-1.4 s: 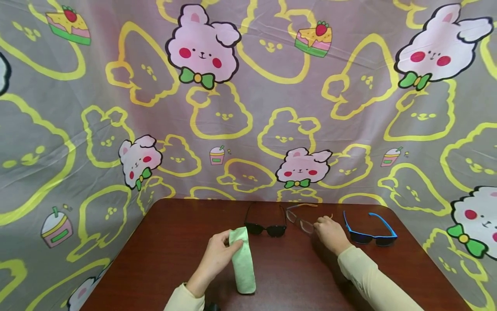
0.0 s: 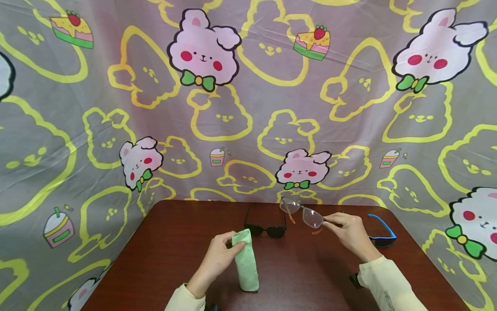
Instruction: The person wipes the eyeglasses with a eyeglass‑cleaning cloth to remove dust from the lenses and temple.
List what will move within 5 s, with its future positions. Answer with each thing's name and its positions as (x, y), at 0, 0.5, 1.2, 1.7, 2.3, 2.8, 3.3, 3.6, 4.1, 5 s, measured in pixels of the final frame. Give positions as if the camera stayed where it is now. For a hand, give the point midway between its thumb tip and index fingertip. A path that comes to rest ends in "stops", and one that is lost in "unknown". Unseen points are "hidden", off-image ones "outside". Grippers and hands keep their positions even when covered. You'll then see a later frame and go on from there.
light green cleaning cloth: (245, 260) (245, 258) (248, 246) (255, 246) (258, 250) (260, 249) (262, 249) (268, 245) (273, 246) (279, 249)
clear eyeglasses with orange temples: (302, 213) (300, 226) (290, 242) (285, 245) (283, 246) (283, 245) (284, 245) (284, 246) (284, 247) (286, 251)
left hand: (245, 245) (244, 243) (244, 235) (253, 234) (256, 234) (261, 233) (265, 240) (269, 243) (273, 246) (280, 250)
right hand: (322, 223) (324, 231) (316, 241) (310, 243) (308, 243) (308, 240) (309, 239) (309, 239) (307, 240) (304, 245)

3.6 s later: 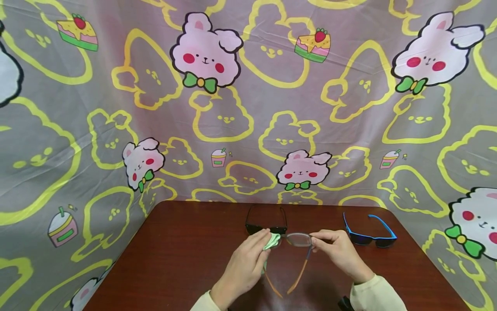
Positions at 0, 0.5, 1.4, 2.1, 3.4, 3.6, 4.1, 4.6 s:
light green cleaning cloth: (269, 244) (275, 246) (281, 248) (283, 253) (291, 260) stops
clear eyeglasses with orange temples: (285, 245) (286, 246) (287, 251) (289, 252) (292, 256) stops
left hand: (270, 243) (274, 245) (281, 249) (282, 253) (289, 263) stops
right hand: (310, 239) (308, 240) (305, 245) (306, 246) (306, 249) stops

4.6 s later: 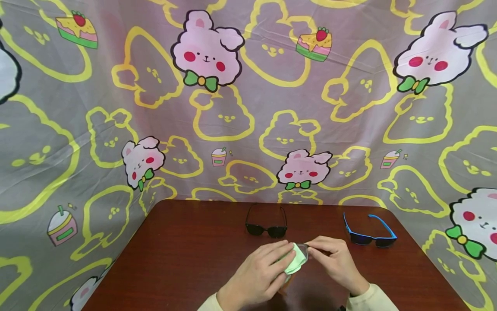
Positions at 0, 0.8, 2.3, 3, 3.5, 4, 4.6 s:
light green cleaning cloth: (294, 262) (298, 263) (285, 267) (271, 265) (270, 263) (270, 262) (266, 256)
left hand: (293, 264) (298, 265) (286, 258) (275, 250) (271, 248) stops
right hand: (305, 250) (305, 251) (308, 250) (314, 244) (319, 241) (321, 240) (318, 243)

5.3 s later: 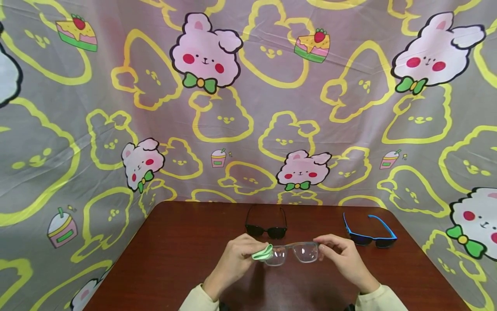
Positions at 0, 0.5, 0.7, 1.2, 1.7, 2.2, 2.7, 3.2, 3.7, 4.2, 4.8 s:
light green cleaning cloth: (263, 253) (264, 250) (264, 248) (266, 247) (264, 241) (262, 240) (263, 237) (267, 235) (263, 234) (261, 234) (256, 240)
left hand: (265, 249) (265, 246) (265, 245) (265, 242) (264, 242) (264, 242) (262, 249) (262, 251) (261, 252) (260, 251) (260, 240)
right hand: (318, 244) (318, 245) (318, 246) (317, 245) (318, 245) (315, 248) (310, 247) (309, 252) (311, 248) (313, 246) (315, 245)

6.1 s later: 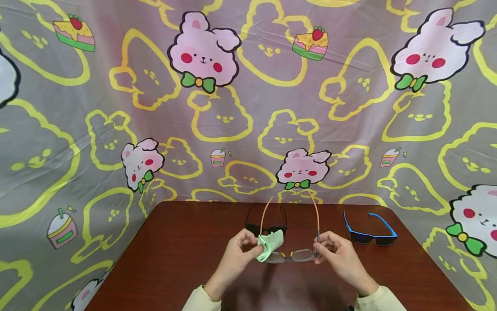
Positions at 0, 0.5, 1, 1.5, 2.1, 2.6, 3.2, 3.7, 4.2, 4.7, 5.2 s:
light green cleaning cloth: (270, 244) (270, 246) (269, 245) (266, 247) (264, 243) (262, 241) (261, 238) (261, 238) (259, 237) (258, 234) (257, 231)
clear eyeglasses with orange temples: (289, 246) (287, 244) (287, 242) (286, 243) (285, 247) (284, 252) (284, 256) (284, 260) (284, 261) (284, 263) (285, 268)
left hand: (260, 247) (265, 247) (264, 245) (264, 245) (261, 240) (260, 237) (258, 233) (256, 231) (254, 229) (251, 226) (249, 223)
right hand: (314, 244) (313, 243) (312, 243) (311, 245) (309, 253) (310, 256) (309, 261) (309, 263) (309, 264) stops

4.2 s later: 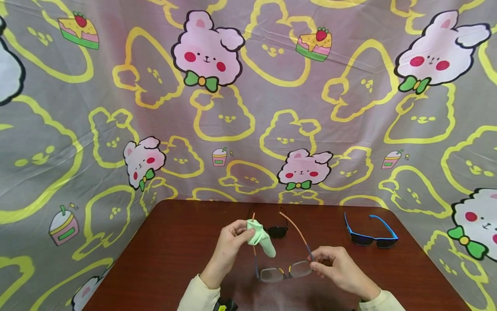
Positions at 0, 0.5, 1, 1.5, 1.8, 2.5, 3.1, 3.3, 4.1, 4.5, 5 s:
light green cleaning cloth: (260, 237) (259, 234) (258, 231) (251, 225) (252, 224) (248, 227) (247, 231) (252, 233) (250, 245) stops
clear eyeglasses with orange temples: (284, 262) (285, 264) (285, 268) (285, 268) (285, 267) (289, 266) (290, 247) (289, 242) (286, 238) stops
left hand: (255, 229) (252, 225) (250, 223) (251, 222) (251, 221) (245, 224) (246, 226) (252, 229) (263, 238) (266, 240) (269, 241)
right hand: (310, 265) (310, 267) (311, 269) (310, 270) (311, 270) (314, 268) (314, 254) (313, 250) stops

